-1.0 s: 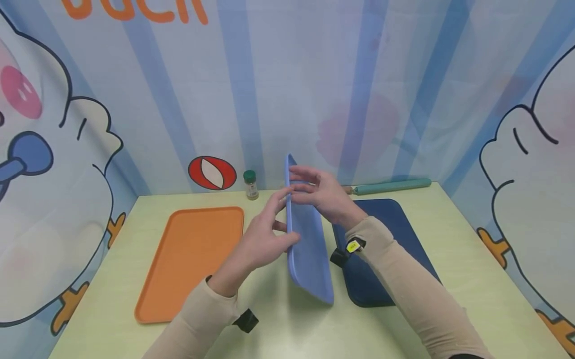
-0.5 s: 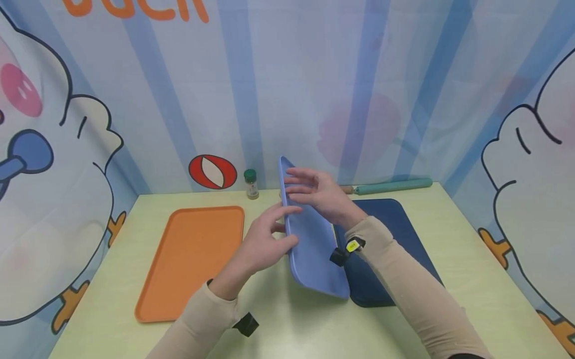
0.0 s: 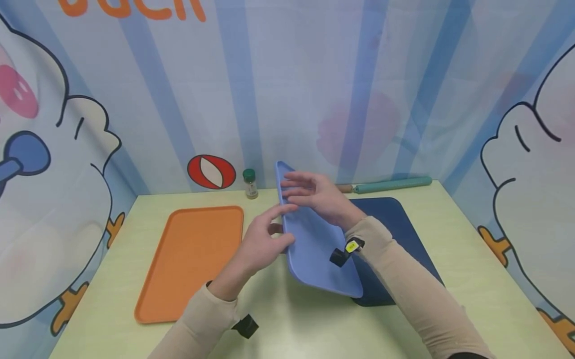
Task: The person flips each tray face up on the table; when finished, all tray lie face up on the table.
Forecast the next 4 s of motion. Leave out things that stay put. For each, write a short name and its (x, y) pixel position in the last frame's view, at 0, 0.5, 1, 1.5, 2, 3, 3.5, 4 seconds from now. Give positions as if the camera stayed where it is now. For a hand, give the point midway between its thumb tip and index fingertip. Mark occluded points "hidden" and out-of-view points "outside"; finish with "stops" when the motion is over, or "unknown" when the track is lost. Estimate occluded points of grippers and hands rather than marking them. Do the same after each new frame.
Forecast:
light blue tray: (314, 233) (307, 227) (301, 221) (297, 218) (297, 218) (293, 227) (291, 236) (286, 244)
left hand: (294, 217) (283, 215) (272, 215) (266, 213) (260, 215) (255, 225) (252, 233) (249, 240)
right hand: (286, 186) (298, 188) (315, 195) (324, 204) (328, 208) (328, 215) (326, 221) (322, 229)

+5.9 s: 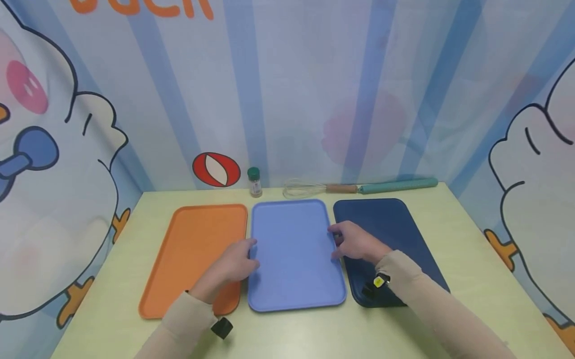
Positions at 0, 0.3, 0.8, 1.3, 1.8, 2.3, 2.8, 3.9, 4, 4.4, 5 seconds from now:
left hand: (258, 244) (260, 244) (270, 241) (289, 239) (311, 243) (339, 247) (356, 250) unknown
right hand: (325, 238) (325, 238) (329, 229) (349, 223) (365, 220) (386, 217) (402, 218) stops

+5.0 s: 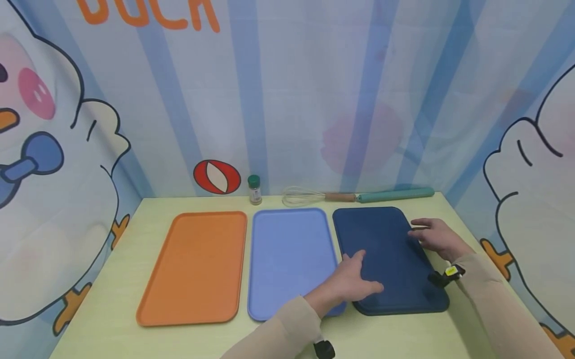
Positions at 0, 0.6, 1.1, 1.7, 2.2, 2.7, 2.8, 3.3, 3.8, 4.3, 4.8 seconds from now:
dark navy tray: (387, 258) (387, 258) (388, 257) (389, 256) (392, 256) (393, 251) (393, 250) (396, 247) (396, 243) stops
right hand: (401, 224) (398, 222) (401, 222) (403, 220) (407, 218) (409, 213) (409, 211) (414, 205) (412, 199) (406, 193) (399, 189)

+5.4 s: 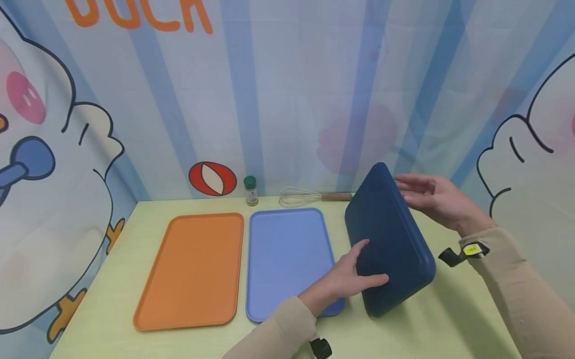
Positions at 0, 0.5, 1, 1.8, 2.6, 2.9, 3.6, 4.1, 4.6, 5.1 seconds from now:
left hand: (370, 249) (371, 247) (369, 221) (377, 223) (372, 223) (372, 221) (370, 225) (363, 229) (360, 230) (355, 231)
right hand: (389, 187) (383, 186) (378, 186) (368, 188) (360, 195) (360, 195) (356, 198) (353, 200) (351, 204) (364, 210)

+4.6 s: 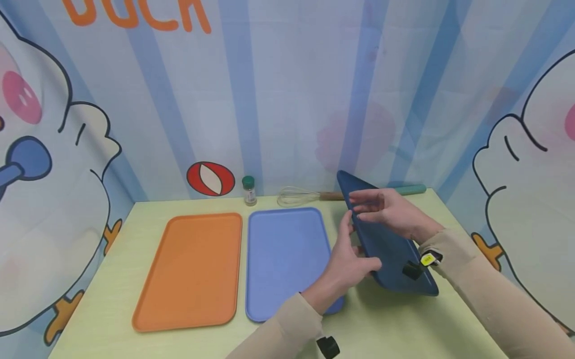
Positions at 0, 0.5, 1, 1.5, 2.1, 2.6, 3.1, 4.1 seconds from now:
dark navy tray: (385, 236) (385, 238) (384, 238) (384, 238) (387, 241) (386, 246) (383, 250) (382, 252)
left hand: (358, 229) (354, 229) (350, 230) (348, 231) (347, 237) (345, 246) stops
right hand: (349, 203) (362, 209) (389, 214) (400, 224) (407, 230) (408, 232) stops

